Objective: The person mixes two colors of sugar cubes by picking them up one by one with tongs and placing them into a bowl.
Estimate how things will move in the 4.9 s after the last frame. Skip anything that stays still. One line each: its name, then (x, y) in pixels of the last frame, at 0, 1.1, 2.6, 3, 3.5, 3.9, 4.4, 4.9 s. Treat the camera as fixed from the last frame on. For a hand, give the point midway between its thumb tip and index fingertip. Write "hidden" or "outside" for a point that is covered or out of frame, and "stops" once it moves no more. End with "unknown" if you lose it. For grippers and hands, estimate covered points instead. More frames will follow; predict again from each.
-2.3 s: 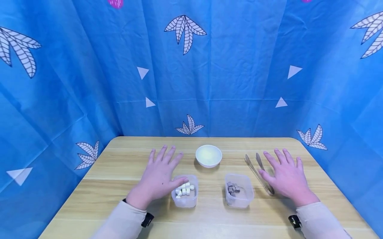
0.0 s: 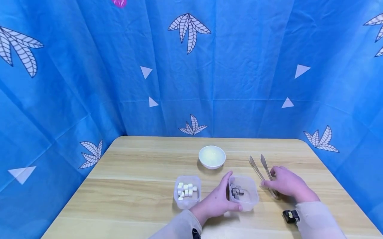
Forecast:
metal tongs: (264, 176) (270, 169) (257, 183) (253, 185) (252, 186) (254, 187) (253, 187) (257, 187)
right hand: (265, 181) (273, 175) (262, 183) (257, 185) (256, 188) (258, 189) (257, 190) (262, 189)

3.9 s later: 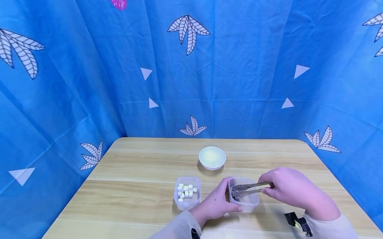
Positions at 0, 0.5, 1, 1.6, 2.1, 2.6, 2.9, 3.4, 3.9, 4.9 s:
metal tongs: (254, 188) (253, 188) (257, 187) (253, 189) (254, 189) (258, 184) (255, 175) (245, 161) (239, 162) (255, 174)
brown sugar cube: hidden hidden hidden hidden hidden (237, 186) (233, 175) (224, 156) (222, 157) (210, 162)
right hand: (258, 190) (257, 190) (262, 189) (258, 192) (260, 192) (264, 186) (262, 177) (250, 165) (244, 166) (260, 173)

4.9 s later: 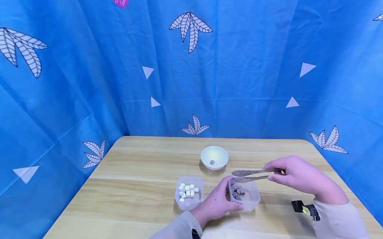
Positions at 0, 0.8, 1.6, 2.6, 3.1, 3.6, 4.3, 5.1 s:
metal tongs: (258, 175) (255, 186) (257, 185) (247, 159) (245, 160) (246, 161) (253, 161) (261, 180)
brown sugar cube: hidden hidden (236, 189) (227, 152) (227, 154) (212, 164) stops
right hand: (263, 174) (259, 188) (260, 188) (253, 164) (250, 165) (249, 166) (257, 163) (269, 181)

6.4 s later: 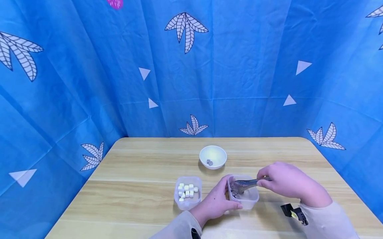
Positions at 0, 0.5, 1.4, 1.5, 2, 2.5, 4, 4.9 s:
metal tongs: (252, 183) (255, 182) (247, 162) (246, 161) (246, 160) (254, 162) (254, 183) (252, 183)
brown sugar cube: hidden (233, 188) (223, 159) (224, 158) (211, 159) stops
right hand: (255, 185) (259, 184) (253, 164) (251, 164) (249, 164) (258, 164) (258, 186) (256, 186)

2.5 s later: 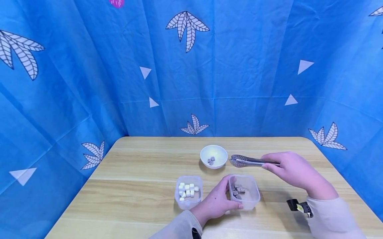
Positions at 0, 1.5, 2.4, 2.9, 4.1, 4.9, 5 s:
metal tongs: (255, 162) (255, 183) (253, 183) (255, 181) (243, 152) (242, 155) (242, 156)
brown sugar cube: hidden hidden hidden (236, 188) (225, 150) (214, 162) (214, 162)
right hand: (259, 164) (259, 185) (257, 186) (258, 184) (247, 156) (246, 160) (246, 160)

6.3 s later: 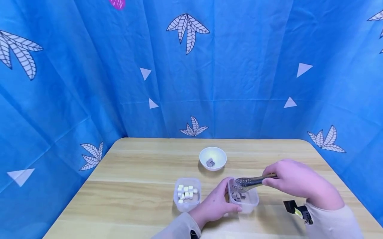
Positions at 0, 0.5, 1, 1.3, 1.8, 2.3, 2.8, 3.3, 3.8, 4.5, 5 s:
metal tongs: (257, 181) (249, 185) (248, 186) (252, 188) (247, 187) (252, 186) (252, 185) (249, 187) (254, 180) (244, 158) (240, 159)
brown sugar cube: hidden hidden hidden hidden hidden hidden hidden (236, 191) (234, 183) (226, 157) (220, 163)
right hand: (259, 184) (253, 189) (254, 191) (256, 191) (252, 190) (256, 190) (256, 190) (255, 190) (258, 183) (247, 163) (244, 164)

